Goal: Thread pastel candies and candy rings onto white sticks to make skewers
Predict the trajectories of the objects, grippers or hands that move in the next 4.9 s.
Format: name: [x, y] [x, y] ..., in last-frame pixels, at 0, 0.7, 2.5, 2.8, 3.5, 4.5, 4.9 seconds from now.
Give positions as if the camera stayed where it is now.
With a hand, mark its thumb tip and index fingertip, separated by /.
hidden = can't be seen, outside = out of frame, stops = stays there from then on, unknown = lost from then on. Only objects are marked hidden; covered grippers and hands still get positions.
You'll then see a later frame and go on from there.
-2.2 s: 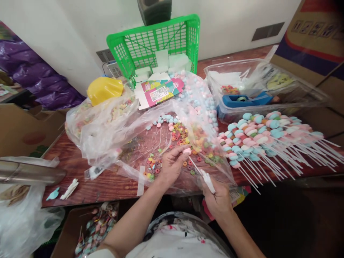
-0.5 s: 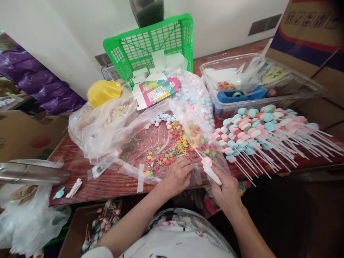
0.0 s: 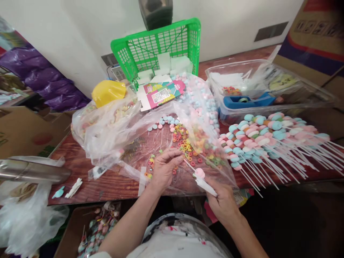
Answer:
bundle of white sticks: [207, 188] [204, 188] hidden hidden hidden [214, 174] [212, 175]
white skewer stick: [193, 169] [194, 171] hidden hidden hidden [199, 164] [198, 164]
left hand: [184, 159]/[181, 154] [189, 162]/[180, 141] [169, 124]/[170, 120] [164, 128]/[162, 119] [158, 132]/[160, 126] [165, 152]/[168, 155] [167, 153]/[171, 149]

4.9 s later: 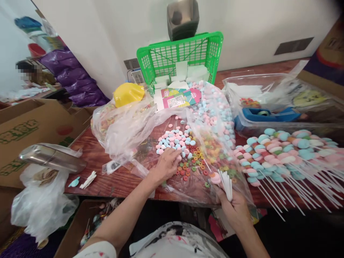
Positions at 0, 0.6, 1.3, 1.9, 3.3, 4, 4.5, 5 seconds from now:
bundle of white sticks: [227, 186] [215, 195] [212, 197] [206, 198] [221, 194] [241, 192] [221, 197] [221, 194]
white skewer stick: [212, 173] [202, 175] [199, 176] [199, 180] [210, 190] [228, 178] [208, 183] [207, 180]
pink pastel candy: [215, 178] [209, 183] [206, 183] [203, 185] [208, 185] [230, 181] [211, 186] [210, 184]
pink pastel candy: hidden [191, 161] [190, 162] [189, 166] [208, 169] [224, 170] [204, 178] [204, 175]
left hand: [181, 157]/[185, 153] [194, 166]/[192, 157] [192, 164]/[191, 156] [190, 171]/[192, 165] [207, 176]/[212, 169] [209, 174]/[211, 176] [200, 172]/[199, 168] [200, 169]/[202, 168]
right hand: [216, 188]/[214, 197] [215, 195]/[204, 189] [216, 199]/[205, 187] [216, 203]/[202, 188] [208, 194]/[204, 205] [231, 192]/[223, 187] [219, 198]/[211, 199] [220, 197]/[211, 193]

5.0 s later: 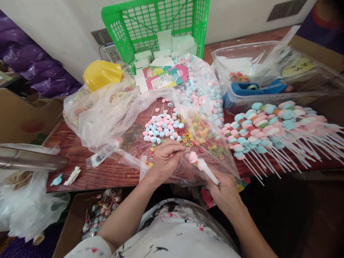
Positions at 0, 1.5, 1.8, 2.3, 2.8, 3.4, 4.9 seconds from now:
bundle of white sticks: [209, 173] [229, 170] [225, 174] [215, 174] [212, 173] [207, 174] [209, 173]
white skewer stick: [196, 161] [214, 157] [209, 160] [201, 160] [199, 158] [195, 158] [196, 158]
pink pastel candy: [198, 164] [215, 162] [212, 165] [204, 164] [203, 163] [199, 164] [199, 163]
pink pastel candy: [192, 157] [212, 153] [207, 157] [199, 157] [198, 156] [194, 157] [192, 153]
blue pastel candy: hidden hidden hidden hidden [173, 141] [183, 140] hidden
left hand: [187, 152]/[189, 151] [179, 139]/[179, 142] [168, 139]/[171, 140] [171, 140]/[178, 135] [174, 144]/[179, 138] [184, 144]/[181, 135] [183, 151]/[189, 148]
right hand: [208, 175]/[199, 172] [213, 171]/[213, 181] [212, 173]/[209, 181] [207, 172]/[210, 186] [207, 173]/[205, 181] [206, 174]/[196, 171] [204, 172]/[194, 172]

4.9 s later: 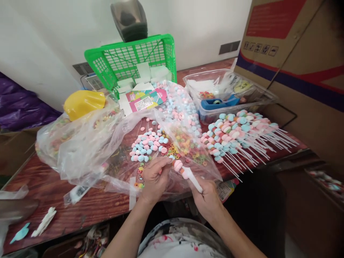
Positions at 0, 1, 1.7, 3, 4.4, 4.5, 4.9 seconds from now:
bundle of white sticks: [195, 181] [195, 181] [192, 187] hidden [197, 170] [194, 172] [193, 175]
blue pastel candy: hidden [172, 160] [179, 156] hidden hidden hidden hidden
left hand: [169, 165]/[173, 161] [165, 157]/[171, 150] [180, 147]/[180, 153] [185, 185]/[190, 186] [161, 155]/[164, 154] [160, 155]/[163, 154] [172, 159]/[172, 155]

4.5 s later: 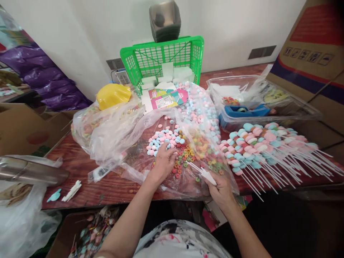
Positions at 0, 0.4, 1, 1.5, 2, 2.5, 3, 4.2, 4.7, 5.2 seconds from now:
bundle of white sticks: [209, 177] [207, 179] [207, 182] [208, 181] [208, 177] [209, 179] [200, 184] [218, 182] [219, 177] hidden
white skewer stick: [195, 167] [194, 166] [195, 168] [201, 170] [197, 165] [199, 166] [195, 171] [210, 174] [209, 173] hidden
pink pastel candy: hidden [187, 158] [189, 161] [195, 159] [191, 159] [194, 159] [191, 162] hidden hidden hidden
blue pastel candy: hidden hidden hidden hidden hidden [192, 157] hidden [204, 164] [204, 165] hidden
left hand: [175, 154]/[178, 152] [190, 159]/[190, 155] [190, 163]/[194, 161] [194, 163]/[194, 157] [172, 152]/[175, 154] [193, 162]/[194, 155] [189, 166]/[194, 158] [206, 172]/[212, 171] [178, 155]/[181, 150] [177, 154]/[179, 153]
right hand: [206, 178]/[198, 173] [211, 184]/[198, 173] [208, 186]/[198, 178] [201, 182]/[194, 177] [206, 180]/[198, 173] [208, 184]/[199, 173] [211, 188]/[199, 175] [213, 182]/[204, 175] [211, 179]/[206, 172] unknown

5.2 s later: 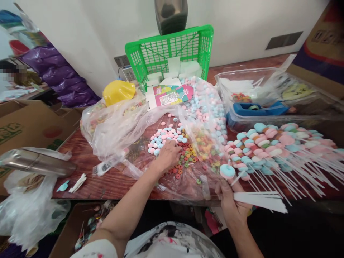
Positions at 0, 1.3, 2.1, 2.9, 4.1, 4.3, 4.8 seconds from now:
bundle of white sticks: hidden [207, 181] [209, 185] [210, 186] [209, 185] [206, 183] [207, 190]
blue pastel candy: hidden [196, 165] [196, 169] [204, 176] [202, 173] [201, 174] [201, 176]
left hand: [178, 153]/[182, 153] [182, 155]/[182, 149] [191, 163]/[183, 147] [194, 168]/[190, 153] [172, 146]/[176, 148] [174, 148]/[177, 146] [186, 156]/[186, 151]

